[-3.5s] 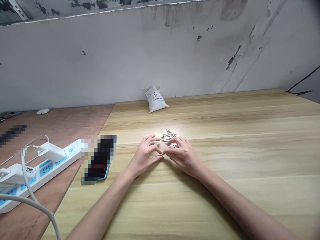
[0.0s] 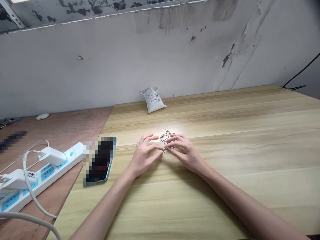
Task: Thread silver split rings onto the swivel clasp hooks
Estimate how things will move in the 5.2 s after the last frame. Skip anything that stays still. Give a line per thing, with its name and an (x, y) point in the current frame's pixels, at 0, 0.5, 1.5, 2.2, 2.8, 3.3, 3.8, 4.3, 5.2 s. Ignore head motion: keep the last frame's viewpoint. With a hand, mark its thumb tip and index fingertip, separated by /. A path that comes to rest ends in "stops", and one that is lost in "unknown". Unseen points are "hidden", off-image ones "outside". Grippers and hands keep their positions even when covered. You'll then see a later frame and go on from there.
right hand: (168, 149)/(164, 148) (169, 148)/(165, 149) (168, 149)/(165, 151) (171, 148)/(165, 150) (171, 149)/(167, 153) (166, 155)/(165, 155) (165, 154)/(165, 155) (167, 153)/(165, 154) (166, 155)/(167, 157)

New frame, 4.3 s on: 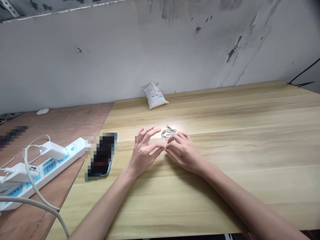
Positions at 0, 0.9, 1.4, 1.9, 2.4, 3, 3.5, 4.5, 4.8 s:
silver swivel clasp: (166, 148) (166, 152) (167, 149) (168, 149) (174, 160) stops
silver split ring: (165, 147) (165, 151) (165, 149) (164, 147) (155, 146) hidden hidden hidden hidden
silver swivel clasp: hidden hidden hidden hidden (174, 141) (167, 146) (166, 147) (163, 145) (164, 147)
left hand: (163, 147)/(164, 149) (163, 150)/(163, 151) (164, 151)/(164, 152) (161, 146)/(161, 148) (152, 146)/(155, 148) (165, 150)/(165, 148) (164, 149)/(163, 151) (159, 146)/(160, 149) (161, 146)/(163, 148)
right hand: (168, 149)/(166, 150) (167, 151)/(168, 153) (169, 150)/(168, 152) (167, 151)/(167, 153) (178, 141)/(173, 140) (170, 143)/(170, 147) (168, 147)/(169, 151) (168, 157)/(164, 159) (164, 150)/(164, 148)

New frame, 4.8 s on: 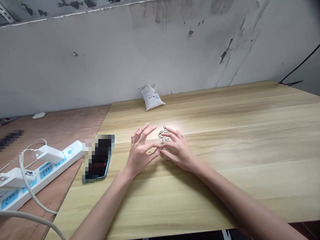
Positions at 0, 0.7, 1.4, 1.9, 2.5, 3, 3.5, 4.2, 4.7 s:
silver swivel clasp: (161, 148) (162, 149) (162, 153) (180, 154) hidden hidden hidden hidden hidden
silver swivel clasp: hidden hidden hidden (173, 137) (164, 147) stops
left hand: (158, 146)/(160, 149) (158, 147)/(160, 150) (150, 149)/(150, 151) (148, 150)/(149, 152) (160, 149)/(163, 148) (160, 149)/(162, 150) (161, 149)/(161, 151) (159, 148)/(162, 149) (161, 149)/(163, 149)
right hand: (161, 151)/(161, 149) (163, 152)/(163, 152) (164, 153)/(165, 154) (178, 138)/(176, 139) (168, 148)/(168, 149) (164, 147)/(164, 148) (164, 148)/(162, 150) (164, 148)/(162, 154) (166, 148)/(168, 157)

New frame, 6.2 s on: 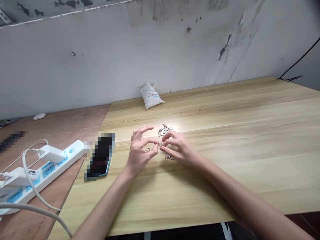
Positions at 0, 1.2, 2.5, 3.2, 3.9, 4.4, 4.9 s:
silver swivel clasp: (160, 146) (163, 156) stops
silver swivel clasp: hidden (164, 137) (161, 142) (159, 143) stops
left hand: (156, 144)/(158, 146) (147, 148)/(146, 150) (160, 145)/(160, 143) (155, 143)/(158, 143) (157, 143)/(158, 144) (157, 147)/(156, 150) (153, 144)/(154, 146)
right hand: (161, 148)/(162, 151) (168, 139)/(164, 133) (162, 139)/(162, 143) (160, 145)/(157, 148) (161, 144)/(159, 147) (161, 145)/(159, 149) (161, 147)/(160, 147)

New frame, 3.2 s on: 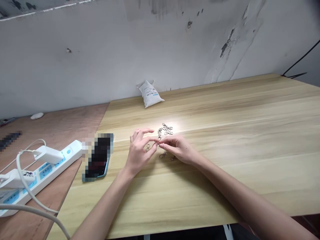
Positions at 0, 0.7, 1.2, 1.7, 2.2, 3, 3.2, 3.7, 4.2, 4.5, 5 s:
silver swivel clasp: (158, 143) (159, 144) (158, 146) (158, 145) (157, 144) (160, 144) (159, 144) (158, 151) (163, 151) stops
left hand: (155, 142)/(158, 143) (157, 143)/(158, 144) (156, 147)/(156, 150) (153, 144)/(154, 146) (153, 144)/(154, 146) (154, 144)/(155, 147) (153, 145)/(155, 147) (153, 143)/(155, 145) (148, 144)/(148, 145) (156, 134)/(159, 135) (156, 133)/(157, 137)
right hand: (160, 145)/(157, 148) (161, 144)/(159, 147) (161, 145)/(159, 149) (161, 147)/(160, 147) (163, 142)/(163, 140) (165, 143)/(167, 147) (165, 145)/(167, 151) (161, 152)/(161, 158) (169, 138)/(165, 133) (170, 142)/(163, 134) (168, 149)/(163, 138)

